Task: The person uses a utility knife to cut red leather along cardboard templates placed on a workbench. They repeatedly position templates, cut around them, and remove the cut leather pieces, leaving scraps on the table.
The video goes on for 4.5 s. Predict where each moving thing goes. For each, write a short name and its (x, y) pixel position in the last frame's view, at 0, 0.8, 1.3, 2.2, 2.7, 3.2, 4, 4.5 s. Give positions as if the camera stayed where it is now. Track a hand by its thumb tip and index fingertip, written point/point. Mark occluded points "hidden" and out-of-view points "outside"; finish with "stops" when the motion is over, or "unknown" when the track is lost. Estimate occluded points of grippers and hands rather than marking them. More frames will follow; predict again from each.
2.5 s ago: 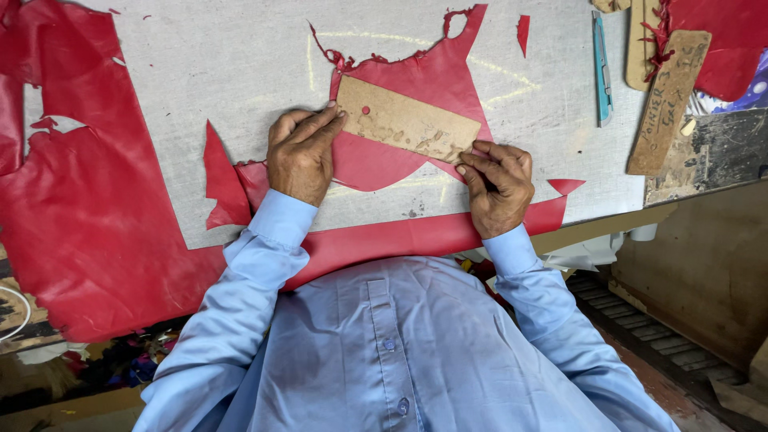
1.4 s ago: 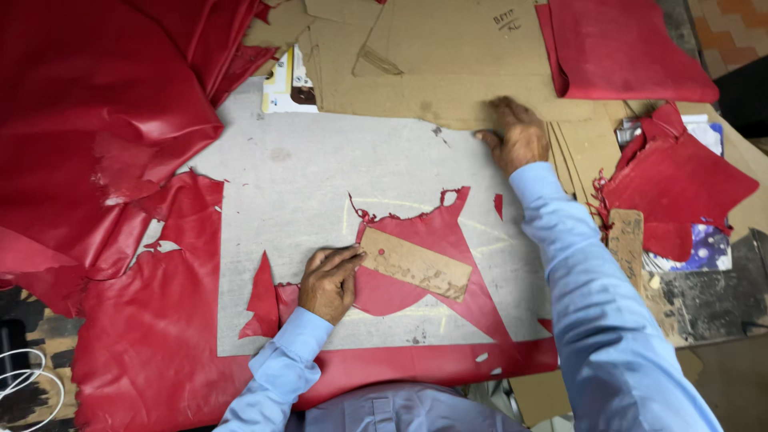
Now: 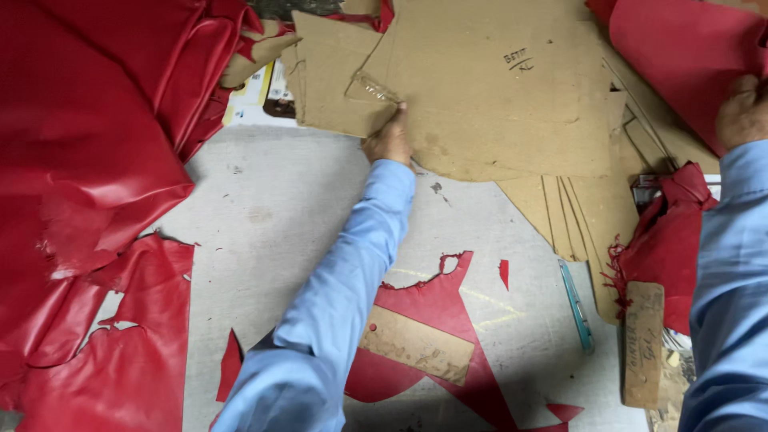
stack of cut red leather panels: (684, 60) (662, 110) (624, 117) stops
stack of large cardboard patterns: (468, 84) (339, 156) (313, 173) (267, 179) (220, 204) (78, 186) (78, 156) (80, 172)
large plain cardboard pattern: (606, 108) (606, 108) (510, 145) (486, 323) (487, 198) (261, 185) (258, 183) (251, 187)
long cardboard pattern marked BETIT XL: hidden hidden hidden hidden hidden (398, 72) (475, 37) (440, 124)
left hand: (405, 103)/(386, 105) (238, 218)/(153, 223) (327, 224)/(234, 223) (214, 216)/(203, 204) (238, 246)/(248, 231) (213, 252)/(236, 236) (239, 255)/(213, 235) (250, 255)/(228, 240)
right hand: (739, 98)/(749, 65) (707, 140)/(712, 121) (504, 216)/(505, 166) (535, 304)/(528, 292) (617, 296)/(614, 254) (440, 108)/(428, 82) (589, 5)/outside (558, 236)/(537, 224)

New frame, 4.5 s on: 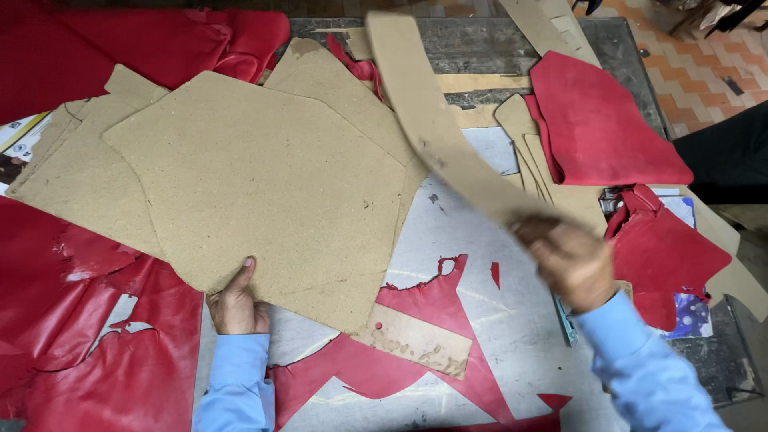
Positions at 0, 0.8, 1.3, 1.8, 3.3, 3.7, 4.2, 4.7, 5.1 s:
stack of large cardboard patterns: (90, 174) (79, 222) (262, 254) (238, 257) stops
large plain cardboard pattern: (264, 192) (273, 205) (321, 113) (307, 100) (307, 100) hidden hidden hidden hidden
long cardboard pattern marked BETIT XL: (444, 138) (405, 182) (324, 205) (316, 229) stops
bundle of narrow cardboard templates: (530, 154) (530, 154) (530, 154) (550, 234) (423, 297) (444, 294) (453, 289) (463, 296) (447, 308)
triangular cardboard template: (515, 228) (515, 228) (515, 228) (515, 228) (488, 303) (568, 346) stops
left hand: (252, 262)/(229, 247) (284, 288)/(273, 273) (262, 245)/(251, 206) (376, 275)/(347, 251) (395, 282)/(437, 281) (446, 286)/(458, 288) (458, 282)/(460, 275) (473, 291)/(475, 282) (444, 270)/(464, 276)
right hand: (549, 243)/(530, 232) (448, 294)/(454, 226) (451, 320)/(493, 251) (526, 287)/(596, 246) (467, 329)/(502, 293) (468, 348)/(488, 317) (465, 357)/(503, 317) (468, 349)/(504, 310) (492, 338)/(511, 309)

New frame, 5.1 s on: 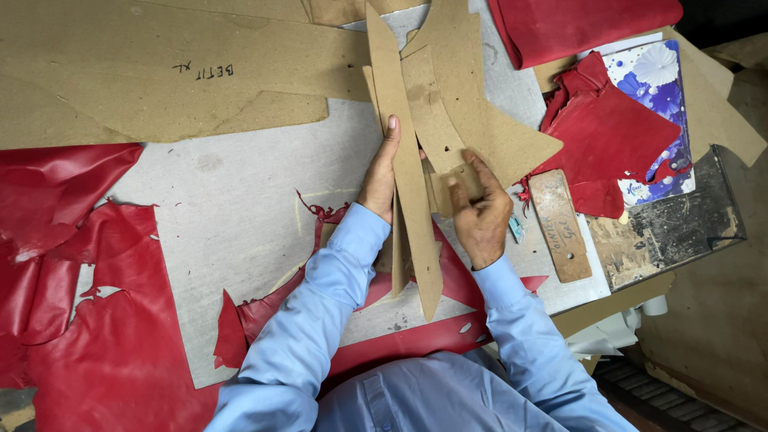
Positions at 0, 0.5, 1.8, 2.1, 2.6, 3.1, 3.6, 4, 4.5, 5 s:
stained rectangular cardboard template: (386, 257) (386, 257) (386, 257) (386, 257) (335, 224) (246, 210) stops
curved cardboard strip template: (439, 132) (446, 105) (614, 166) (584, 167) (504, 210) (408, 260) (409, 259) (407, 258) stops
bundle of narrow cardboard templates: (402, 162) (425, 160) (474, 40) (531, 26) hidden hidden hidden hidden hidden hidden
left hand: (393, 122)/(421, 133) (438, 121)/(437, 134) outside/(340, 5) (400, 181)/(408, 147) (318, 248)/(301, 205) (342, 315)/(325, 272) (367, 308)/(354, 290) (367, 304)/(350, 268) (348, 274)/(344, 262) (361, 311)/(345, 277)
right hand: (455, 186)/(471, 153) (458, 165)/(466, 161) (597, 232)/(585, 227) (574, 236)/(570, 218) (508, 265)/(507, 248) (462, 254)/(451, 256) (453, 261)/(440, 260) (455, 264)/(435, 263) (454, 263)/(452, 242) (454, 273)/(457, 243)

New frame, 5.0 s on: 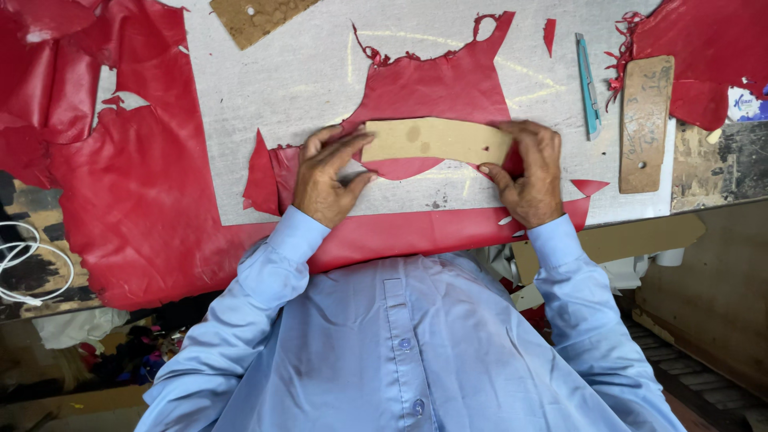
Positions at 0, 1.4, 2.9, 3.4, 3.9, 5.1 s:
teal utility knife: (587, 85) (587, 85) (587, 85) (587, 85) (587, 85) (385, 119)
curved cardboard strip template: (436, 139) (482, 146) (442, 136) (442, 136) (437, 133) (407, 144)
left hand: (376, 182)/(369, 140) (385, 206)/(385, 154) (379, 168)/(380, 150) (377, 165)/(376, 150) (381, 175)/(389, 153) (444, 247)/(438, 156)
right hand: (487, 168)/(503, 134) (545, 161)/(540, 166) (502, 158)/(505, 141) (503, 158)/(506, 142) (502, 155)/(501, 143) (403, 117)/(384, 110)

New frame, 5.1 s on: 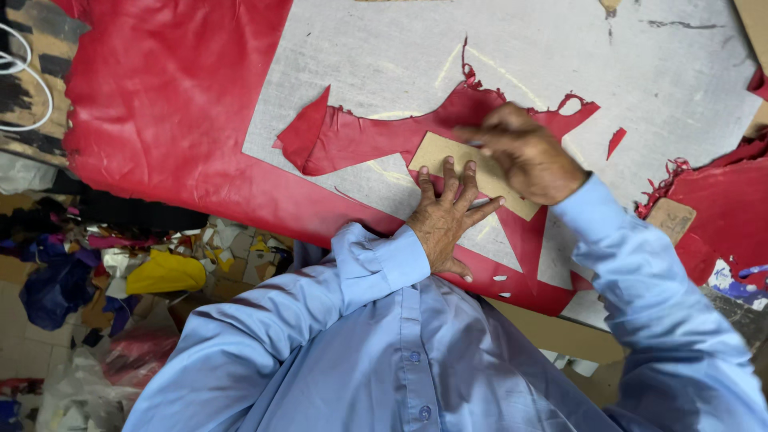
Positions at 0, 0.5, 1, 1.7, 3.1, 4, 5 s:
teal utility knife: (480, 143) (456, 77) (441, 123) (549, 180) hidden hidden (493, 270)
curved cardboard strip template: (478, 172) (460, 160) (433, 146) (525, 178) (517, 170) (529, 170) (495, 243)
left hand: (464, 280)/(501, 197) (463, 275)/(495, 187) (471, 277)/(496, 192) (475, 284)/(510, 194) (445, 137)/(504, 158) (486, 159)/(489, 158) (428, 223)/(461, 217)
right hand: (494, 148)/(484, 134) (445, 146)/(411, 145) (459, 133)/(451, 123) (562, 191)/(556, 183) (481, 214)/(467, 190) (525, 209)/(515, 185) (476, 299)/(485, 261)

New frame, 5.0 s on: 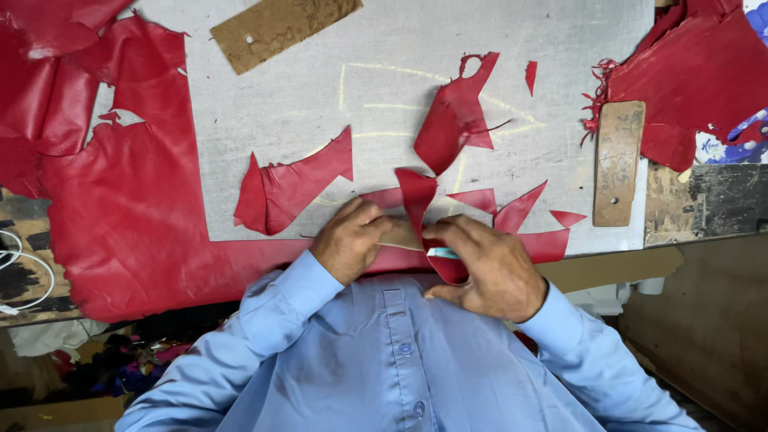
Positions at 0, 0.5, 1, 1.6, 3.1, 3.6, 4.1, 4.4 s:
ragged red leather scrap: (454, 120) (462, 98) (470, 105) (400, 130) (390, 110) (442, 99) stops
teal utility knife: (443, 252) (443, 277) (546, 329) (489, 92) (590, 144) (488, 150) (477, 157) (484, 159)
brown template with handwriting: (618, 163) (618, 163) (618, 163) (618, 163) (577, 112) (434, 118) (420, 124) (421, 127)
curved cardboard strip template: (400, 234) (415, 267) (500, 319) (536, 22) stops
curved red leather strip: (422, 216) (445, 213) (522, 308) (547, 32) stops
left hand: (376, 235)/(399, 218) (456, 168)/(454, 151) (455, 161)/(448, 160) (351, 158)/(338, 150) (449, 203)/(435, 120) (387, 147)/(374, 106) (366, 135)/(368, 124) (368, 139)/(370, 128)
right hand: (444, 285)/(434, 247) (470, 269)/(458, 257) (565, 326)/(547, 324) (457, 100)/(481, 74) (562, 150)/(587, 134) (469, 152)/(483, 126) (473, 149)/(475, 135) (476, 154)/(485, 139)

